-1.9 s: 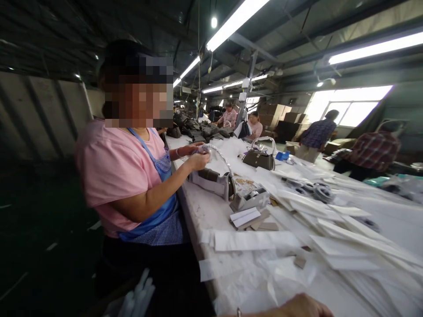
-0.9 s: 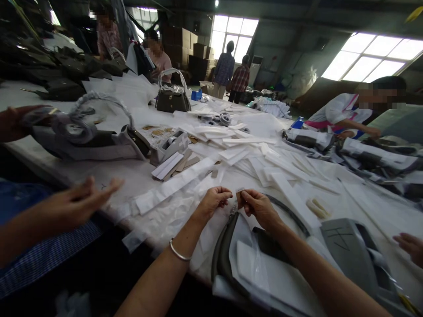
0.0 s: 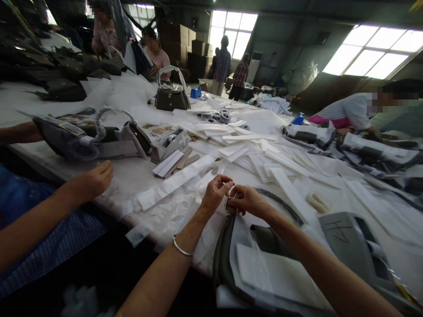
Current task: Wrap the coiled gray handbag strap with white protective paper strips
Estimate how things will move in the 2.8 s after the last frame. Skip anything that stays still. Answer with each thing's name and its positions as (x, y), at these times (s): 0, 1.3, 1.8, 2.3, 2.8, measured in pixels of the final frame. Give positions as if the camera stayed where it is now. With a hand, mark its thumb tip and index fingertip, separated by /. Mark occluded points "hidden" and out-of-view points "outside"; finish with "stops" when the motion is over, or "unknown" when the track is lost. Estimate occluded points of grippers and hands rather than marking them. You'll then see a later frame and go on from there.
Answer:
olive handbag in protective wrap: (264, 260) (266, 257) (266, 257) (262, 251) (268, 252)
left hand: (232, 184)/(231, 183) (229, 193)/(229, 193) (230, 194)/(228, 196) (239, 197)/(234, 199) (227, 181)/(233, 189)
right hand: (228, 202)/(230, 199) (237, 196)/(235, 198) (235, 199)/(233, 200) (240, 201)/(234, 200) (259, 202)/(251, 196)

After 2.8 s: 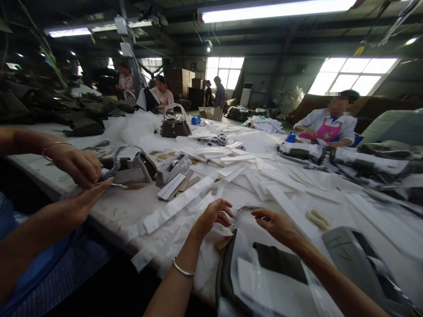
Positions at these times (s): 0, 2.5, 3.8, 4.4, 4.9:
olive handbag in protective wrap: (271, 275) (242, 185) (235, 287) stops
coiled gray strap: hidden (211, 125) (253, 217) (256, 223) (254, 224)
left hand: (224, 200)/(231, 208) (207, 115)/(212, 123) (240, 214)/(241, 201) (232, 218)/(238, 210) (238, 220)/(240, 214)
right hand: (257, 220)/(250, 215) (246, 214)/(245, 200) (256, 216)/(258, 211) (257, 216)/(250, 207) (251, 216)/(246, 215)

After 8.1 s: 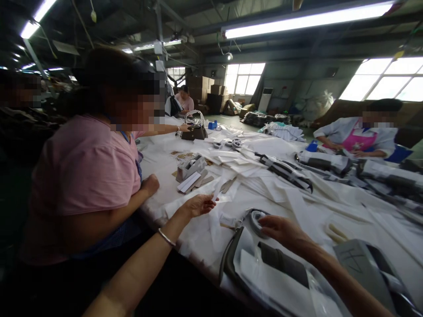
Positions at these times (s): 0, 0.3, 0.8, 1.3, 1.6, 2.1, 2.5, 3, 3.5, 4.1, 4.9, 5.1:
white and brown paper strip: (217, 189) (224, 195) (225, 197) (219, 199) (217, 202) (219, 204) (226, 200) (233, 198) (266, 212) (282, 222) (268, 209) (265, 209)
left hand: (216, 194)/(216, 200) (229, 211)/(230, 213) (230, 215)/(232, 221) (137, 244)/(144, 241) (220, 215)/(221, 218) (227, 218)/(228, 221) (221, 212)/(219, 215) (224, 217)/(221, 219) (248, 220)/(241, 227) (257, 216)/(259, 207) (264, 212)/(264, 210) (263, 213)/(264, 210)
right hand: (261, 230)/(255, 225) (225, 207)/(224, 210) (220, 210)/(224, 221) (218, 211)/(222, 222) (224, 221)/(222, 206) (228, 223)/(224, 220) (243, 204)/(243, 208) (227, 202)/(225, 201) (261, 214)/(256, 207) (272, 226)/(275, 226) (275, 221)/(264, 215) (273, 217)/(263, 208)

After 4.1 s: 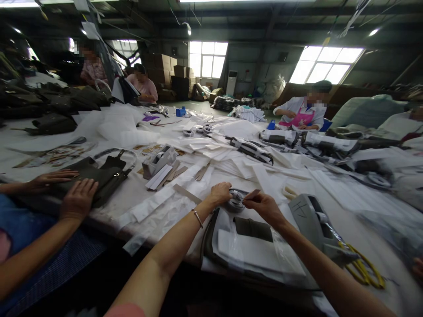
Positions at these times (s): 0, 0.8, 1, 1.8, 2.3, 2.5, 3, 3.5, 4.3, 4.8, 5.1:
white and brown paper strip: (251, 196) (239, 187) (237, 188) (234, 181) (238, 183) (237, 183) (236, 184) (239, 188) (238, 194) stops
left hand: (231, 196)/(232, 187) (236, 191)/(236, 189) (235, 192)/(236, 189) (238, 186)/(234, 190) (238, 188)/(237, 190) (239, 189)/(237, 193) (240, 191)/(235, 191) (238, 192)/(235, 193) (239, 200)/(235, 197) stops
right hand: (243, 202)/(245, 201) (245, 196)/(236, 193) (244, 193)/(235, 188) (242, 194)/(232, 188) (239, 193)/(237, 194) (240, 193)/(238, 194) (237, 191)/(234, 192) (236, 193)/(239, 193) (239, 198)/(236, 194) (238, 190)/(239, 196) (237, 199)/(236, 197)

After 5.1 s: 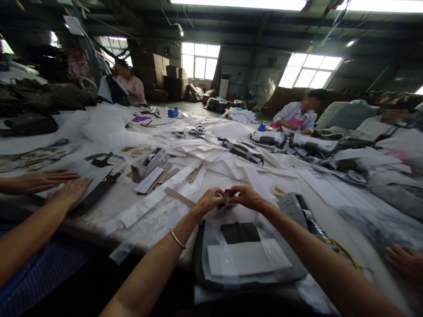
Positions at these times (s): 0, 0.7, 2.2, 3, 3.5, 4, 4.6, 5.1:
coiled gray strap: (227, 200) (226, 201) (225, 201) (226, 199) (229, 200) (226, 200) (223, 202) (218, 203)
right hand: (229, 200)/(227, 198) (229, 195)/(226, 196) (230, 197)/(226, 193) (229, 195)/(225, 193) (230, 196)/(225, 196) (228, 194)/(226, 197) (224, 192)/(223, 195) (221, 205)/(217, 193)

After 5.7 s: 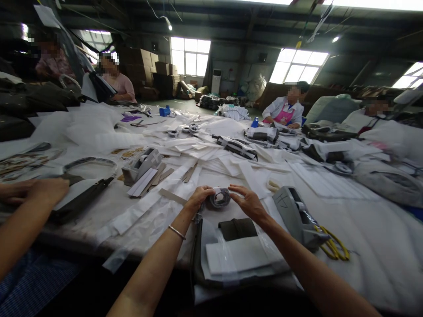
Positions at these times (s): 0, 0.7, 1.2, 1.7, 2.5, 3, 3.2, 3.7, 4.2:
right hand: (230, 194)/(227, 189) (317, 225)/(317, 229) (330, 246)/(328, 248) (254, 204)/(252, 206) (217, 194)/(222, 188) (218, 195)/(219, 187) (218, 194)/(218, 185) (215, 194)/(213, 191) (222, 189)/(219, 180)

